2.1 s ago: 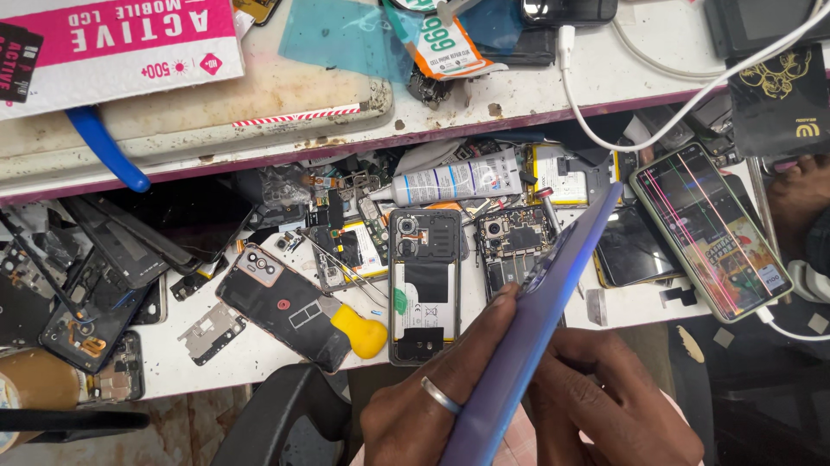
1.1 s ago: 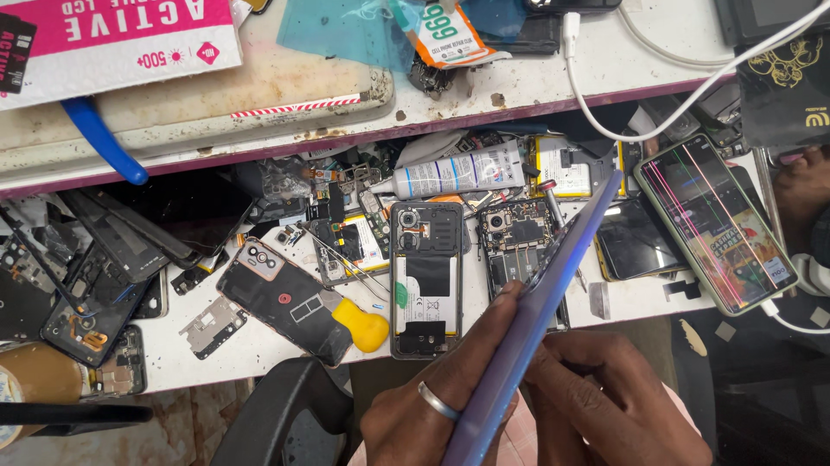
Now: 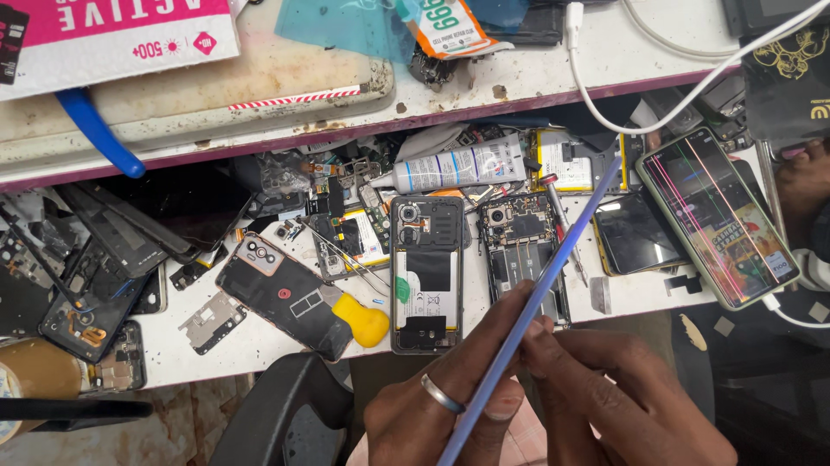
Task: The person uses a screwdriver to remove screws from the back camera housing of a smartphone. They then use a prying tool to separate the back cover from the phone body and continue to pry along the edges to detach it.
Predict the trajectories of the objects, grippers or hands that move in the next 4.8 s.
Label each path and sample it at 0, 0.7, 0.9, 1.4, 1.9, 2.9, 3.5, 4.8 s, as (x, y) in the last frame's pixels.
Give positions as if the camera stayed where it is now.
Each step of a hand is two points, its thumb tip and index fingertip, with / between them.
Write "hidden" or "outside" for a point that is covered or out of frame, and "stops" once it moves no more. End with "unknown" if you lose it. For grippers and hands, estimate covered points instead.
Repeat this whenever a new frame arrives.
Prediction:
blue-silver phone back cover: (529, 313) (513, 313) (508, 313) (484, 322) (508, 319) (501, 325) (513, 320) (489, 326)
left hand: (511, 373)/(512, 293) (495, 374)/(500, 301) (497, 362)/(502, 291) (465, 364)/(478, 300) (500, 377)/(508, 301) (483, 375)/(496, 307) (498, 381)/(506, 307) (499, 372)/(500, 316)
right hand: (539, 364)/(530, 329) (531, 359)/(525, 323) (523, 361)/(510, 327) (539, 359)/(530, 328) (528, 378)/(521, 343) (541, 378)/(533, 341) (535, 382)/(524, 342) (528, 358)/(525, 331)

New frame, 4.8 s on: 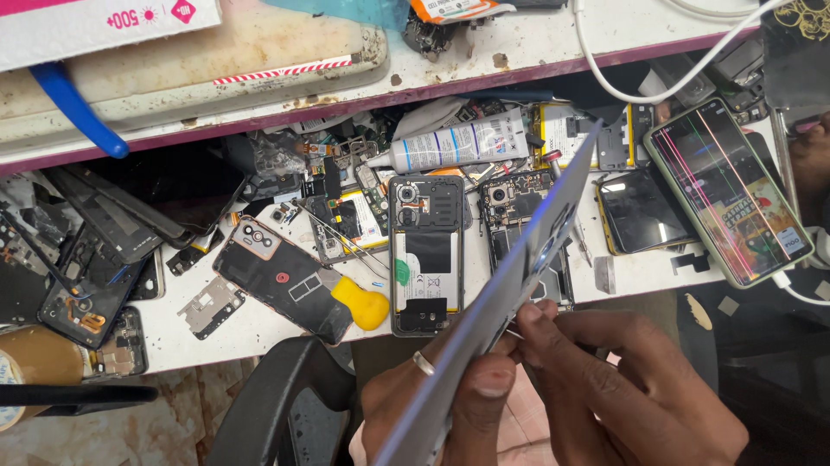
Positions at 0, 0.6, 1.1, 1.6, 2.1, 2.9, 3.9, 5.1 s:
blue-silver phone back cover: (490, 308) (519, 299) (549, 299) (526, 299) (510, 295) (514, 297) (472, 300) (523, 313)
thin metal prying tool: (516, 335) (525, 329) (544, 349) (544, 342) (550, 330) (523, 320) (507, 326) (520, 340)
left hand: (500, 354)/(501, 298) (505, 378)/(515, 284) (528, 389)/(532, 287) (503, 406)/(499, 305) (509, 381)/(503, 291) (489, 374)/(505, 288) (443, 348)/(480, 289) (500, 370)/(511, 297)
right hand: (531, 339)/(527, 313) (533, 350)/(538, 310) (561, 343)/(564, 334) (576, 342)/(571, 325) (576, 340)/(568, 306) (567, 348)/(555, 313) (536, 343)/(535, 321) (554, 359)/(546, 335)

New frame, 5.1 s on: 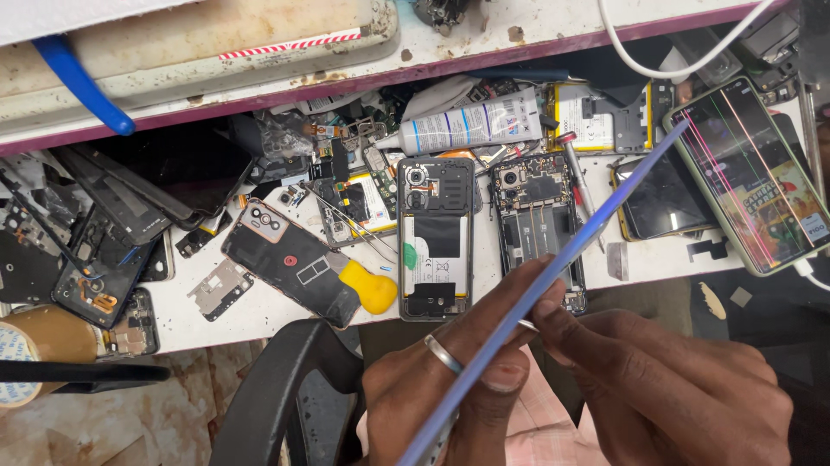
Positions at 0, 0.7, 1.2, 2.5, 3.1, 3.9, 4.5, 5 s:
blue-silver phone back cover: (534, 295) (493, 290) (554, 280) (530, 270) (495, 282) (499, 283) (484, 281) (473, 275)
thin metal prying tool: (529, 325) (546, 316) (560, 330) (547, 342) (524, 314) (519, 312) (515, 311) (550, 331)
left hand: (510, 352)/(521, 280) (480, 329)/(492, 271) (546, 352)/(545, 250) (522, 358)/(509, 256) (482, 316)/(491, 274) (502, 362)/(496, 319) (484, 347)/(521, 275) (482, 336)/(505, 264)
right hand: (563, 344)/(556, 320) (579, 331)/(575, 317) (577, 332)/(571, 318) (550, 346)/(548, 316) (557, 345)/(556, 308) (521, 356)/(522, 333) (559, 344)/(552, 309) (543, 348)/(553, 311)

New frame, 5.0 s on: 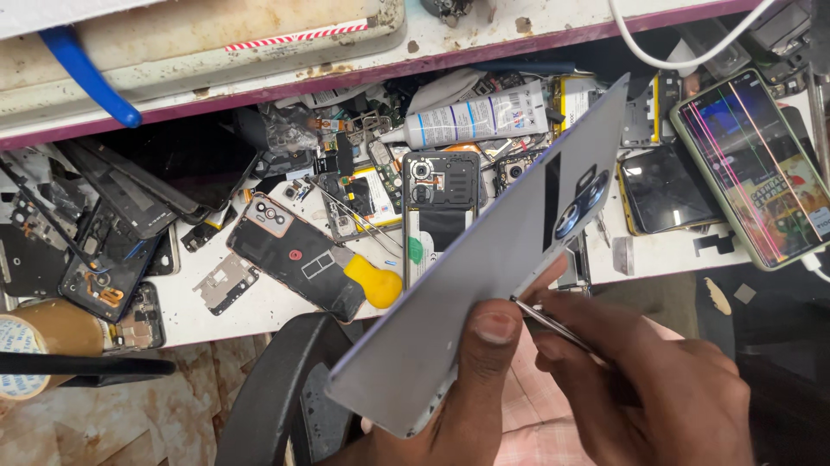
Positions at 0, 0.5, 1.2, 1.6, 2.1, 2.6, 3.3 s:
blue-silver phone back cover: (480, 269) (506, 275) (557, 274) (553, 277) (540, 278) (540, 280) (576, 255)
thin metal prying tool: (555, 326) (548, 323) (557, 326) (568, 345) (565, 344) (566, 348) (570, 334)
left hand: (491, 329)/(512, 258) (525, 332)/(533, 273) (544, 350)/(543, 249) (544, 359)/(548, 254) (543, 349)/(533, 254) (544, 349)/(543, 255) (523, 339)/(551, 247)
right hand: (548, 343)/(559, 306) (576, 326)/(575, 310) (583, 335)/(579, 315) (562, 348)/(575, 324) (561, 350)/(577, 325) (558, 350)/(572, 324) (555, 339)/(571, 312)

